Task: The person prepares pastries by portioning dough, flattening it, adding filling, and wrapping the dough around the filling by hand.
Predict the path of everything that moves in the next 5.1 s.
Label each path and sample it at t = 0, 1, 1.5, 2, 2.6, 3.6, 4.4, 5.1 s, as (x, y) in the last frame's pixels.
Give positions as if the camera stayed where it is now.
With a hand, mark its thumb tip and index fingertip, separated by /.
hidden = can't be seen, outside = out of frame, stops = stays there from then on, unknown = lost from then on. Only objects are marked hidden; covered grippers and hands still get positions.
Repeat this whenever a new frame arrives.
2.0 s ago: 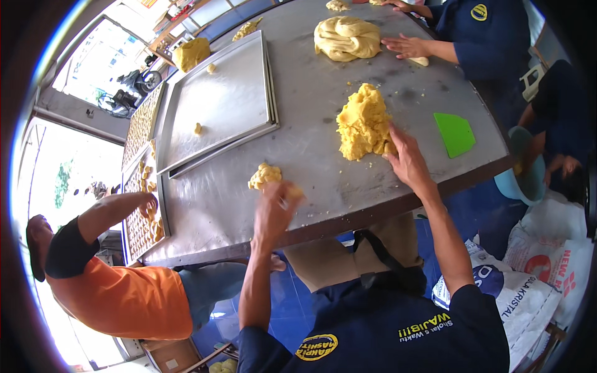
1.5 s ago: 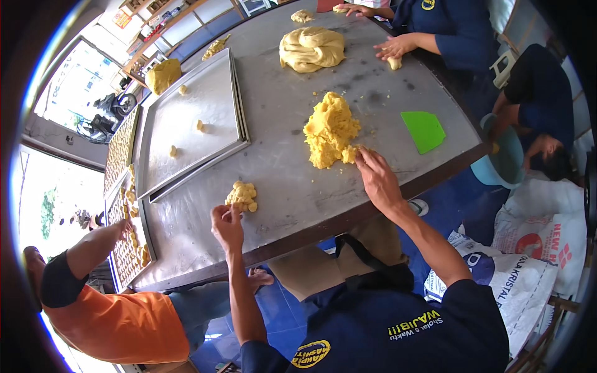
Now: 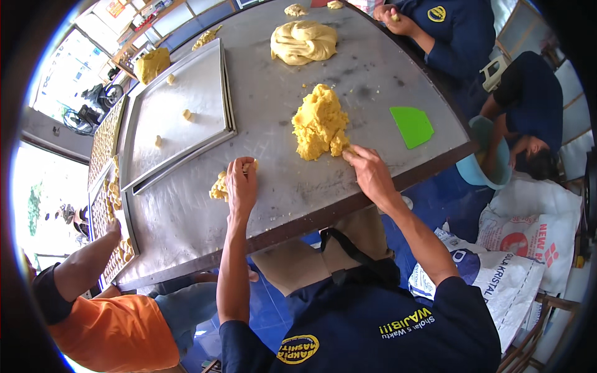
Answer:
small lump of yellow filling: (347, 151) (363, 152) (378, 142) (336, 170) (311, 187) (270, 212) hidden hidden
left hand: (251, 163)/(249, 159) (240, 201)/(244, 196) (246, 199)/(244, 192) (241, 202)/(236, 191) (243, 199)/(240, 192) (232, 202)/(230, 195) (291, 184)/(280, 178) (299, 167)/(282, 154)
right hand: (358, 161)/(347, 148) (376, 155)/(361, 140) (388, 143)/(376, 139) (347, 177)/(336, 170) (328, 198)/(311, 192) (279, 214)/(275, 211) (367, 148)/(359, 132) (372, 143)/(361, 134)

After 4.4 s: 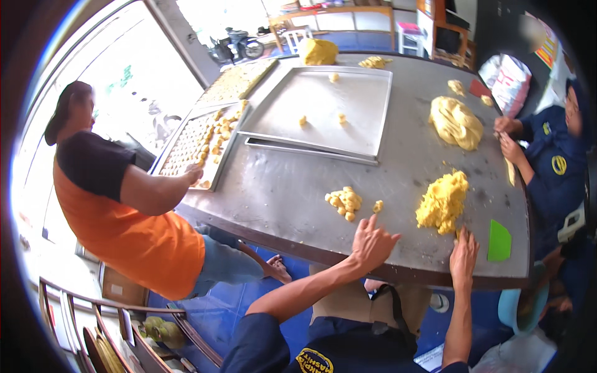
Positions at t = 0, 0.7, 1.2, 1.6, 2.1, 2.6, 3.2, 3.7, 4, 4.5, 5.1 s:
small round dough pastry: hidden hidden (382, 205) (395, 239) (415, 237) (411, 238) (399, 181) (381, 128) (369, 98) stops
left hand: (395, 232)/(389, 221) (408, 222)/(401, 203) (397, 221)/(394, 213) (392, 229)/(388, 223) (406, 234)/(402, 232) (408, 246)/(407, 233) (402, 223)/(401, 236) (397, 236)/(397, 235) (384, 224)/(382, 224) (386, 209)/(384, 205) (376, 210)/(381, 198)
right hand: (461, 240)/(463, 224) (467, 238)/(464, 226) (455, 255)/(456, 237) (450, 251)/(449, 237) (408, 242)/(406, 231) (405, 239)/(409, 220) (445, 228)/(450, 218) (448, 232)/(455, 217) (451, 233)/(460, 216) (445, 241)/(452, 222) (448, 234)/(452, 220)

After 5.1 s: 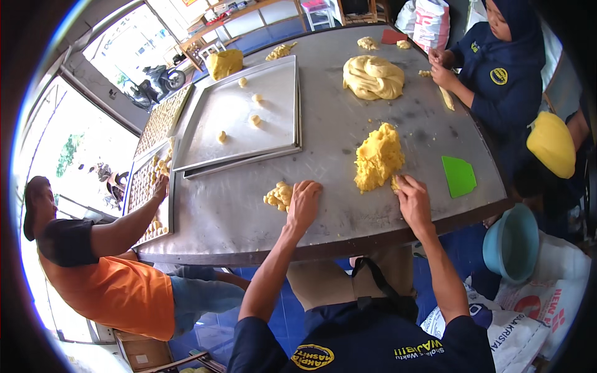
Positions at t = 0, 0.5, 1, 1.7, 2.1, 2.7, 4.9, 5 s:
small round dough pastry: hidden hidden (327, 215) (328, 214) (329, 214) (328, 213) (343, 210) (340, 211)
small lump of yellow filling: (396, 184) (395, 183) (402, 186) (403, 210) (414, 209) (372, 221) hidden hidden
left hand: (318, 194)/(320, 180) (331, 182)/(322, 178) (338, 180)/(331, 171) (330, 201)/(321, 194) (321, 207)/(320, 205) (319, 205)/(326, 205) (342, 202)/(347, 205) (346, 210)/(342, 208)
right hand: (401, 189)/(399, 173) (403, 185)/(399, 178) (408, 189)/(406, 177) (414, 218)/(409, 202) (423, 219)/(410, 212) (382, 228)/(372, 218) (396, 176)/(395, 168) (400, 183)/(397, 173)

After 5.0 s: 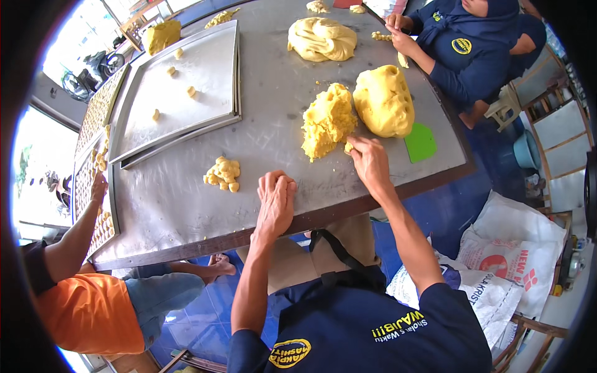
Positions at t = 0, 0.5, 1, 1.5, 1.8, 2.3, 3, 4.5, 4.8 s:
small round dough pastry: (287, 184) (276, 189) (274, 194) (191, 90) stops
small round dough pastry: hidden hidden hidden hidden (201, 168) (205, 175) hidden (287, 184) (306, 170)
small lump of yellow filling: (349, 147) (349, 150) (350, 151) (345, 150) (343, 152) (346, 153) hidden (337, 170) (312, 169)
left hand: (294, 182)/(290, 179) (262, 153)/(261, 158) (271, 196)/(269, 177) (221, 179)/(217, 172) (194, 166)/(196, 162) (205, 165)/(206, 167) (280, 190)/(273, 184) (277, 175)/(274, 173) (298, 163)/(300, 160)
right hand: (352, 147)/(348, 137) (351, 155)/(347, 144) (354, 158)/(349, 141) (352, 159)/(346, 142) (346, 155)/(341, 149) (355, 157)/(348, 147) (361, 153)/(357, 135) (341, 178)/(335, 159) (315, 174)/(309, 161)

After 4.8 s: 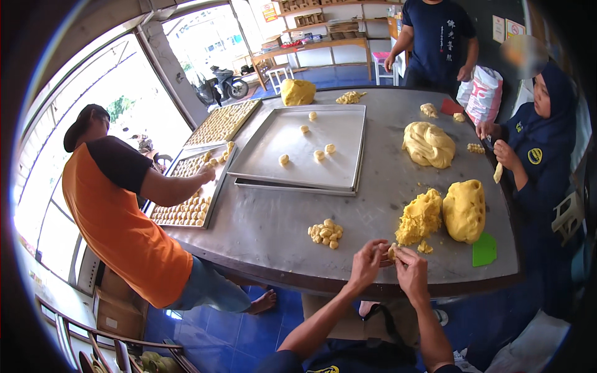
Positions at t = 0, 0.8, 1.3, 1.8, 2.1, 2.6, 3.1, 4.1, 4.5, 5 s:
small round dough pastry: (389, 252) (386, 260) (372, 254) (350, 248) (351, 251) (352, 257) (348, 257) (316, 217) stops
small lump of yellow filling: hidden hidden hidden (418, 239) (423, 243) (425, 242) (425, 243) hidden hidden (434, 261)
left hand: (386, 244)/(387, 243) (392, 266)/(386, 257) (383, 251)/(383, 252) (348, 241)/(358, 235) (370, 256)/(370, 253) (356, 226)/(354, 230) (343, 255)/(346, 240) (370, 262)/(362, 258) (385, 239)/(378, 225) (380, 249)/(368, 236)
right hand: (395, 256)/(394, 245) (384, 260)/(385, 246) (406, 229)/(412, 211) (418, 248)/(419, 237) (426, 251)/(424, 239) (427, 244)/(430, 227) (423, 251)/(431, 230) (435, 252)/(439, 236) (432, 254)/(432, 245) (436, 268)/(439, 252)

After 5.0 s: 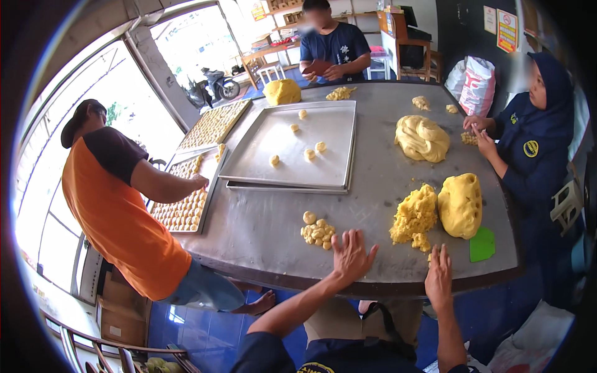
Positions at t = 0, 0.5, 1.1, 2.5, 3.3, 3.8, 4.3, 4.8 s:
small round dough pastry: (368, 258) (377, 253) (381, 260) hidden (359, 261) (307, 155) stops
small lump of yellow filling: (431, 257) (414, 256) hidden hidden hidden hidden hidden hidden
left hand: (375, 246)/(363, 234) (374, 246)/(373, 243) (383, 261)/(378, 249) (368, 255)/(367, 250) (361, 255)/(359, 246) (307, 230)/(309, 215) (302, 244)/(296, 239) (371, 257)/(359, 253)
right hand: (434, 264)/(436, 248) (414, 262)/(415, 248) (383, 261)/(380, 253) (424, 246)/(424, 235) (422, 252)/(422, 238) (419, 244)/(423, 228) (431, 245)/(427, 235) (429, 242)/(429, 235)

